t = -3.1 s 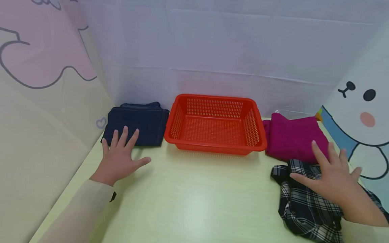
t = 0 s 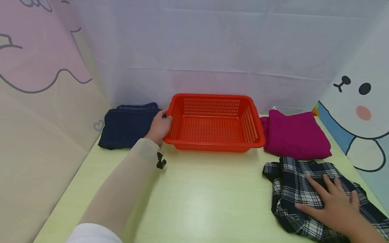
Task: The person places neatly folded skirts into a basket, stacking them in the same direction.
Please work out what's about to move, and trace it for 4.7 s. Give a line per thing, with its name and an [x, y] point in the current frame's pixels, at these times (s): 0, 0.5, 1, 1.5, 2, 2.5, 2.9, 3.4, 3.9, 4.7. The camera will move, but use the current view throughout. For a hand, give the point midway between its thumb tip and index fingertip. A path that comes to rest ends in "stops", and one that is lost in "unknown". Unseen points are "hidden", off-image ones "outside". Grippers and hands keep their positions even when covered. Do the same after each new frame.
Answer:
black and white plaid skirt: [319, 199] [309, 198] [290, 196] [266, 193] [253, 192] [242, 191] [236, 189] [231, 188] stops
left hand: [169, 112] [169, 112] [169, 112] [169, 112] [168, 112] [169, 112] [169, 112] [169, 112] [169, 112] [160, 124]
right hand: [303, 188] [290, 188] [268, 188] [246, 184] [233, 184] [223, 183] [217, 182] [213, 180] [227, 178] [266, 170]

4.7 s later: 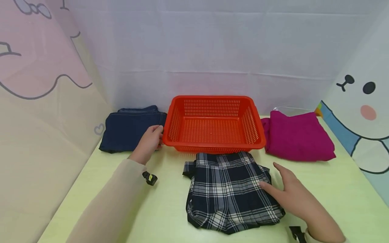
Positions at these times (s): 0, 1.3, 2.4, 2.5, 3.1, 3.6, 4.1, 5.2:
black and white plaid skirt: [232, 191] [232, 191] [229, 191] [229, 191] [226, 190] [224, 190] [223, 187] [214, 153]
left hand: [160, 126] [178, 167] [195, 173] [195, 173] [189, 170] [184, 169] [180, 164] [175, 134]
right hand: [266, 172] [269, 175] [260, 177] [259, 178] [259, 177] [258, 176] [259, 172] [249, 140]

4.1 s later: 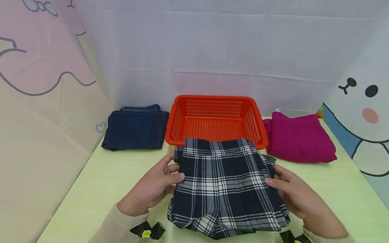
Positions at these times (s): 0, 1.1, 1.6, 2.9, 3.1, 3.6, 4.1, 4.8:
black and white plaid skirt: [225, 186] [217, 153] [216, 130] [215, 122] stops
left hand: [183, 163] [179, 133] [181, 114] [188, 113] [188, 114] [187, 112] [172, 109] [139, 115]
right hand: [261, 173] [251, 140] [245, 117] [238, 116] [238, 117] [237, 119] [248, 114] [257, 120]

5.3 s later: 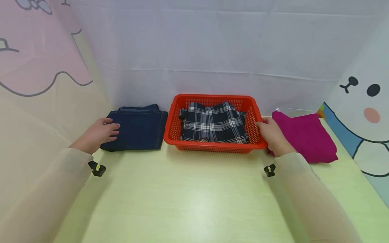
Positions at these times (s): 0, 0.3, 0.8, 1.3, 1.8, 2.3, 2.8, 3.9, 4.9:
dark blue denim skirt: [134, 128] [134, 128] [134, 128] [134, 128] [134, 128] [134, 128] [133, 128] [131, 138] [130, 151]
left hand: [114, 121] [105, 123] [105, 125] [124, 124] [134, 133] [134, 134] [134, 135] [131, 144] [128, 158]

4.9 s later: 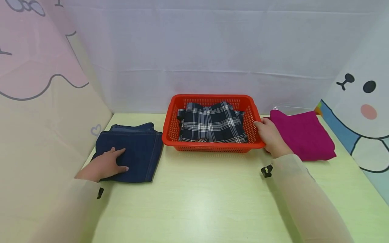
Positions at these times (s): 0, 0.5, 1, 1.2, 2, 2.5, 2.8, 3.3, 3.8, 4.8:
dark blue denim skirt: [128, 153] [127, 159] [127, 168] [128, 171] [134, 180] [146, 186] [151, 188] [169, 194] [185, 196] [215, 196]
left hand: [126, 160] [125, 166] [126, 175] [126, 178] [133, 187] [146, 193] [152, 196] [168, 201] [184, 203] [216, 203]

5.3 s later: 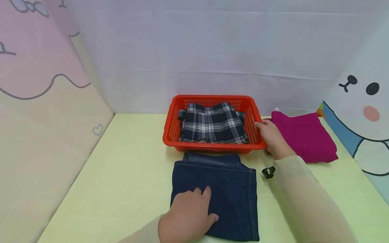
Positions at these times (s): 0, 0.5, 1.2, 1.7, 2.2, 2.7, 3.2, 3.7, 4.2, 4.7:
dark blue denim skirt: [215, 196] [215, 196] [215, 196] [215, 196] [215, 196] [214, 196] [214, 198] [217, 199] [218, 197] [220, 182]
left hand: [211, 205] [180, 182] [165, 171] [171, 171] [179, 174] [176, 171] [179, 174] [180, 173] [177, 170] [176, 155]
right hand: [255, 121] [273, 133] [263, 173] [250, 181] [250, 181] [252, 175] [247, 178] [249, 178] [253, 176] [256, 159]

